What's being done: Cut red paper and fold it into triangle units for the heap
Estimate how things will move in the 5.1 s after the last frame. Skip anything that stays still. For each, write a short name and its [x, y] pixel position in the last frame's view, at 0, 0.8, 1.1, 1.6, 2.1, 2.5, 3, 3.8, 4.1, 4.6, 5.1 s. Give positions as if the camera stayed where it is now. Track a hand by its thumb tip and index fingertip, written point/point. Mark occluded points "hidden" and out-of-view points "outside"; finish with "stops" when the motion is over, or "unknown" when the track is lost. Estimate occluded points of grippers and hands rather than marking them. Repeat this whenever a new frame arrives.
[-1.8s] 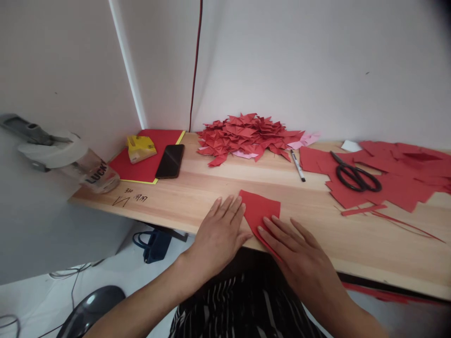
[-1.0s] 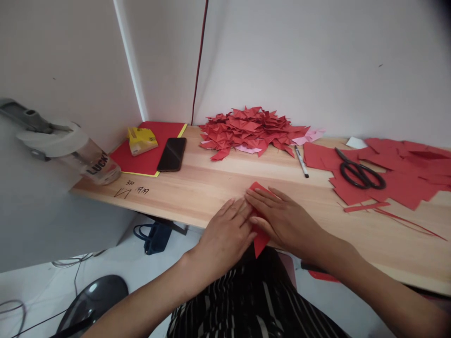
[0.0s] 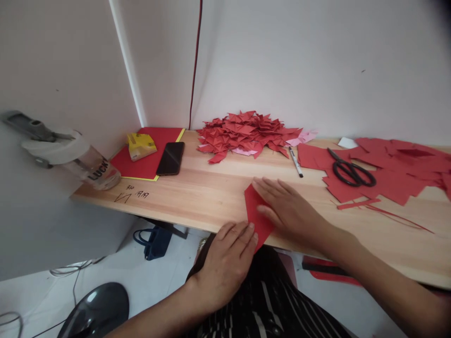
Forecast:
folded red paper piece: [259, 212] [265, 204] [263, 205] [265, 206] [265, 204] [268, 206] [242, 167] [263, 169] [267, 167] [274, 183] [284, 186]
left hand: [252, 249]/[260, 236] [255, 251]/[264, 237] [252, 248]/[262, 238] [254, 236]/[263, 233] [249, 243]/[262, 234] [250, 238]/[264, 233] [212, 200]/[219, 192] [237, 172]/[247, 166] [263, 161]/[259, 165] [262, 173]/[258, 180] [266, 171]/[256, 177]
right hand: [259, 210]/[251, 189] [257, 251]/[245, 216] [253, 228]/[243, 205] [282, 231]/[271, 206] [274, 247]/[267, 220] [274, 242]/[268, 216] [236, 251]/[227, 218] [271, 162]/[265, 165] [282, 151]/[277, 148] [271, 164]/[277, 172] [277, 167]/[285, 175]

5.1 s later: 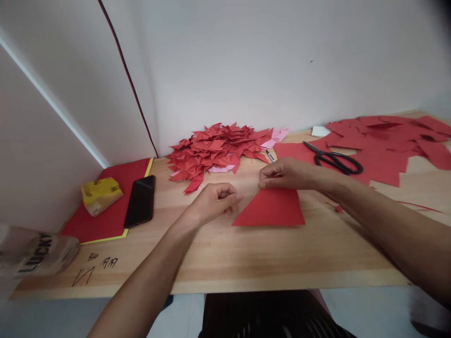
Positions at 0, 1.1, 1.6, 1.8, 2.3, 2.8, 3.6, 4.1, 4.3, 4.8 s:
folded red paper piece: [273, 207] [236, 175] [213, 162] [212, 162] [221, 167] [224, 169] [225, 171] [229, 173] stops
black scissors: [334, 160] hidden [280, 185] [279, 189] [277, 197] stops
left hand: [248, 197]/[240, 204] [229, 179]/[227, 179] [210, 169]/[205, 173] [210, 168]/[202, 173] [219, 173]/[212, 177] [223, 173]/[218, 176] [225, 175]/[221, 175] [229, 177]/[225, 177] stops

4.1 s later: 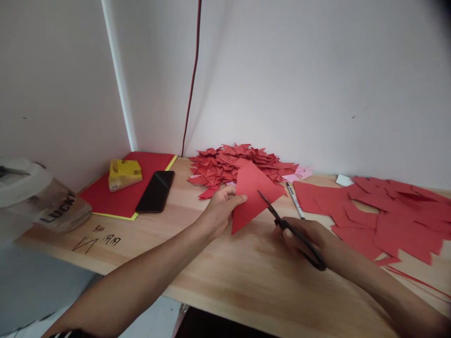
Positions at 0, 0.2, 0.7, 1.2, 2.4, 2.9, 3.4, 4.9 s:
folded red paper piece: [254, 192] [254, 193] [255, 193] [259, 196] [255, 203] [259, 206] [260, 207] [264, 215]
left hand: [254, 196]/[248, 194] [253, 197]/[248, 195] [254, 198]/[249, 195] [256, 201]/[252, 196] [252, 195]/[254, 201] [257, 199]/[253, 208] [257, 200]/[254, 209] [261, 206]/[259, 215]

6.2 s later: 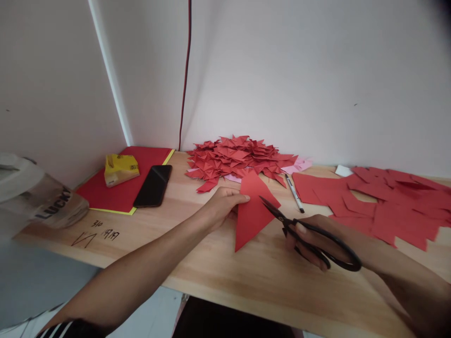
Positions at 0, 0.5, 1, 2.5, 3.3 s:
folded red paper piece: [254, 206] [259, 215] [264, 219] [266, 224] [263, 225]
black scissors: [306, 235] [300, 233] [297, 230] [295, 230] [292, 230]
left hand: [253, 198]/[250, 205] [262, 205]/[257, 213] [265, 209]/[260, 215] [268, 213]/[264, 219] [267, 212]/[264, 218]
right hand: [294, 226]/[292, 251] [290, 229]/[292, 250] [281, 228]/[302, 255] [277, 232]/[301, 249] [274, 229]/[298, 247]

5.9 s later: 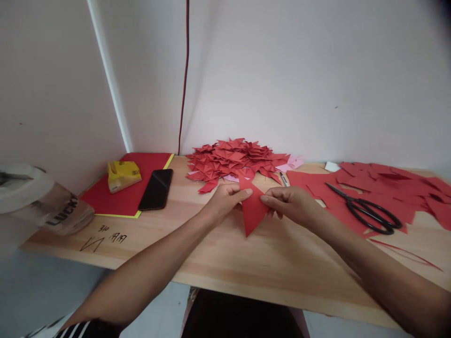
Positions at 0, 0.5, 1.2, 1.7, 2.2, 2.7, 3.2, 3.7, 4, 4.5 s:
folded red paper piece: [252, 205] [254, 201] [254, 194] [252, 187] [254, 187] stops
left hand: [256, 192]/[257, 198] [259, 198]/[257, 206] [253, 195]/[257, 198] [253, 195]/[254, 198] [255, 197]/[255, 197] stops
right hand: [258, 198]/[267, 212] [261, 198]/[269, 211] [267, 198]/[258, 192] [267, 193]/[262, 194] [267, 193]/[267, 201] stops

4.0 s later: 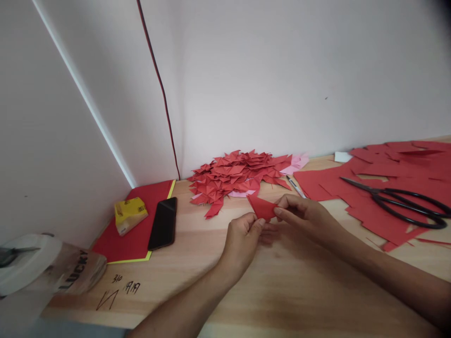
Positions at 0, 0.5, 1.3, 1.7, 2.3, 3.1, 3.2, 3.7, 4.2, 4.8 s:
left hand: [269, 217]/[272, 225] [268, 217]/[272, 222] [267, 217]/[266, 225] [265, 216]/[264, 226] [264, 216]/[260, 214] [270, 222]/[262, 224] [269, 222]/[262, 225] [269, 220]/[258, 221] [268, 225]/[262, 221] [267, 220]/[259, 213]
right hand: [275, 210]/[280, 219] [274, 210]/[281, 219] [271, 210]/[277, 216] [271, 212]/[279, 216] [271, 211]/[287, 221] [271, 213]/[283, 223] [271, 214]/[284, 223] [269, 215]/[282, 225] [267, 226]/[278, 229] [273, 224]/[283, 227]

